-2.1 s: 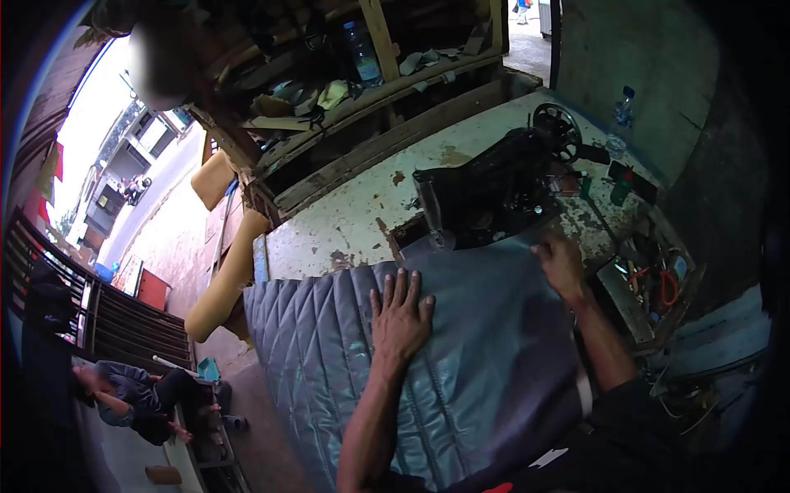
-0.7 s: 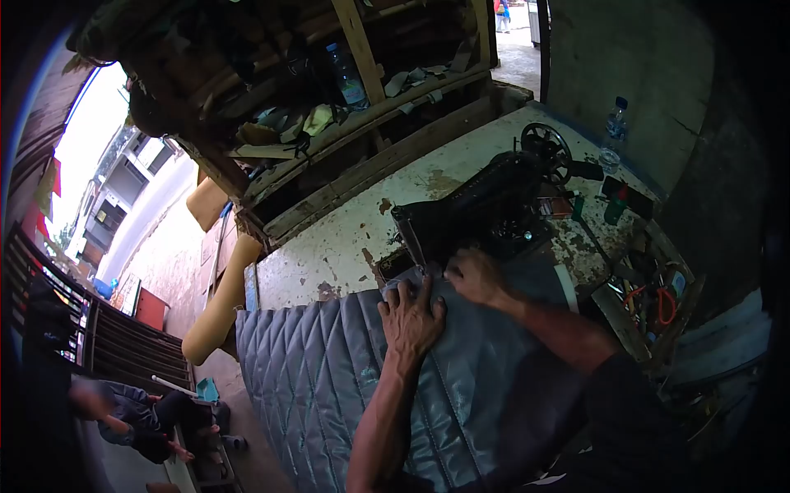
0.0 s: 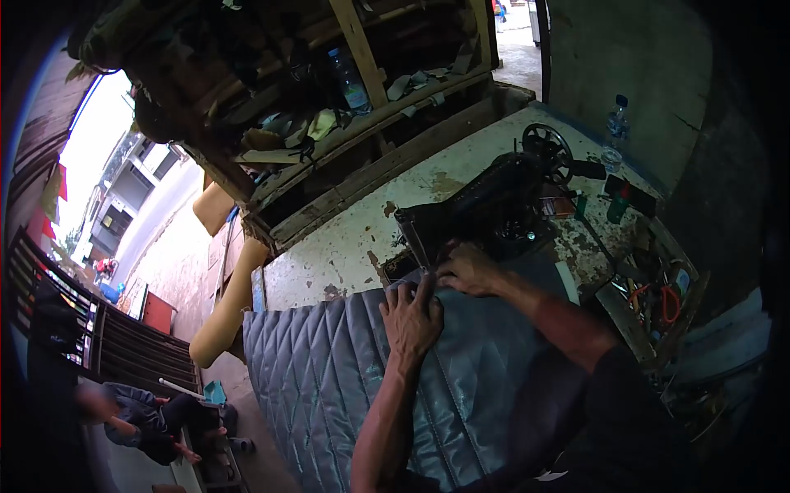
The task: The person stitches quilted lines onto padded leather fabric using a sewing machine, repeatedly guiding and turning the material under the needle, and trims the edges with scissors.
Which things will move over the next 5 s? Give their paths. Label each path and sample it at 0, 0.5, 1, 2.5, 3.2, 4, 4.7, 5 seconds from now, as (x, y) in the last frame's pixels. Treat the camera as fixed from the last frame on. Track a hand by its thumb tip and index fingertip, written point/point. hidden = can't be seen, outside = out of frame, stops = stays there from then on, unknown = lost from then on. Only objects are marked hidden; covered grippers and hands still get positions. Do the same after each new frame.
right hand: (438, 284)/(439, 271) (462, 268)/(459, 254) (459, 298)/(454, 276) (535, 124)/(539, 130) (554, 125)/(555, 139) (418, 236)/(416, 224) (572, 358)/(580, 326) (573, 347)/(577, 323)

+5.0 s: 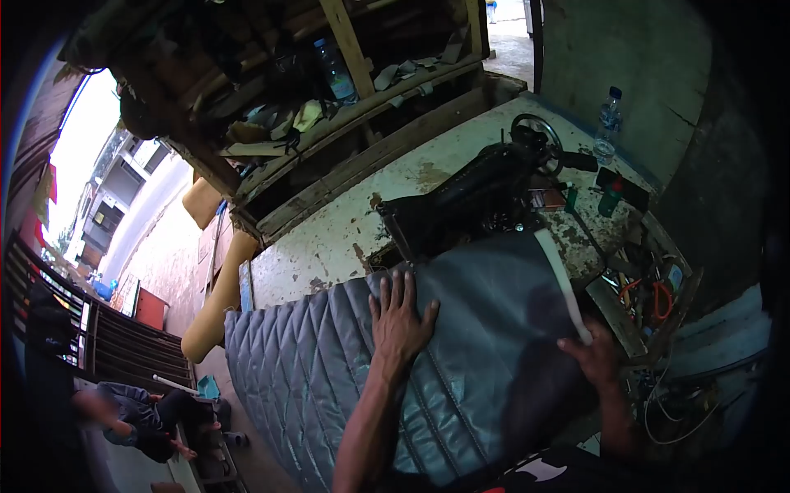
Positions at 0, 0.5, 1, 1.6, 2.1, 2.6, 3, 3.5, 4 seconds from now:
grey quilted leather panel: (413, 367) (407, 358) (406, 353) (409, 342) (405, 332) (401, 325) (397, 317) (393, 305) (390, 298)
left hand: (433, 301)/(405, 272) (432, 310)/(413, 277) (427, 301)/(405, 269) (420, 288)/(398, 258) (407, 273)/(390, 247) (400, 263)/(384, 245) (394, 254)/(380, 239) (385, 249)/(373, 224) (378, 236)/(367, 212)
right hand: (562, 343)/(566, 319) (560, 328)/(561, 303) (555, 315)/(557, 296) (543, 302)/(542, 279) (531, 288)/(531, 262) (522, 277)/(524, 254) (512, 262)/(513, 241) (500, 246)/(502, 228) (488, 235)/(490, 218)

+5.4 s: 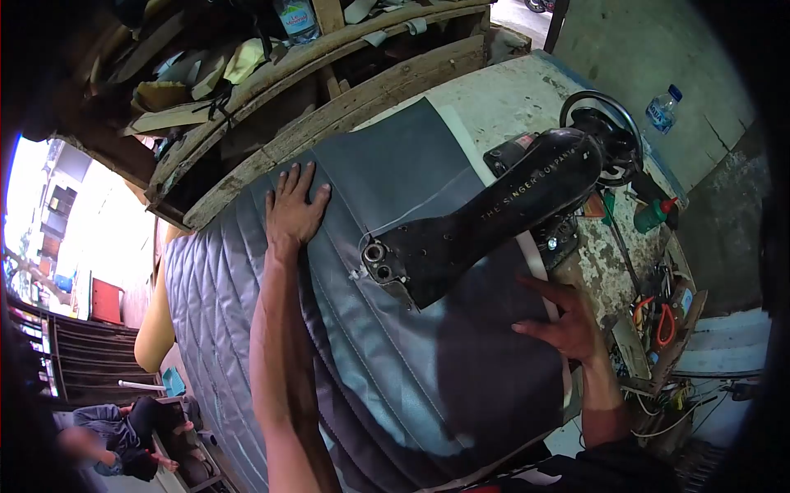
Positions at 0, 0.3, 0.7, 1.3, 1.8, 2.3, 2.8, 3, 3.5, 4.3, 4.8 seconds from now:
grey quilted leather panel: (364, 308) (362, 308) (354, 297) (362, 316) (356, 306) (338, 299) (323, 285) (317, 277) (310, 261) (301, 238) (287, 237)
right hand: (516, 331)/(521, 279) (517, 312)/(519, 275) (514, 300)/(517, 267) (508, 319)/(512, 280) (499, 302)/(503, 268) (482, 276)/(483, 244) (466, 256)/(473, 237) (459, 246)/(464, 230) (445, 225)/(440, 210) (414, 197)/(407, 175) (402, 183)/(401, 164)

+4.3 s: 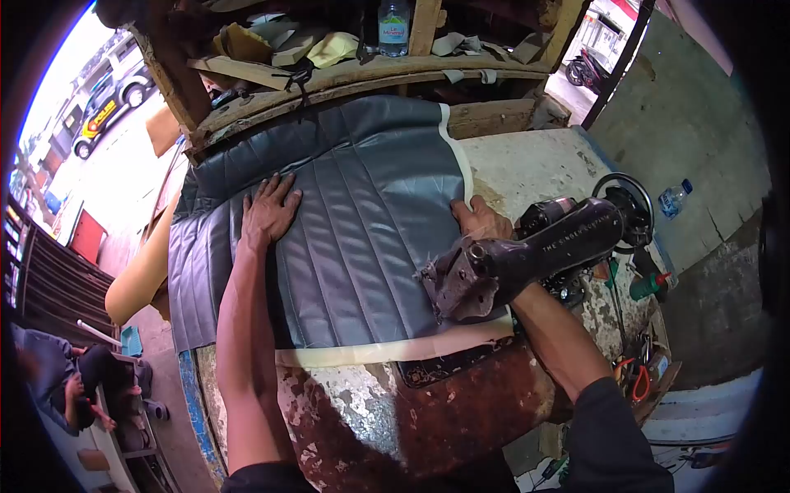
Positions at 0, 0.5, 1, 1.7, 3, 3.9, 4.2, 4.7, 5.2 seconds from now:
grey quilted leather panel: (339, 234) (329, 228) (308, 232) (229, 421) (319, 438) (241, 434) (241, 416) (246, 419) (252, 400)
orange-handled scissors: (642, 376) (642, 376) (642, 376) (642, 376) (642, 376) (619, 356) (640, 381) (335, 412) (627, 386)
left hand: (298, 192)/(289, 174) (286, 188)/(276, 171) (190, 244)/(166, 258) outside (449, 366)/(441, 340) (267, 384)/(252, 352) (238, 372)/(225, 352) (238, 373)/(225, 352) (223, 345)/(200, 323)
right hand: (459, 226)/(457, 205) (457, 210)/(460, 193) (468, 211)/(421, 238) (479, 243)/(462, 233) (507, 431)/(505, 422) (623, 363)/(637, 355) (639, 374)/(644, 363) (333, 359)/(326, 375) (634, 382)/(648, 370)

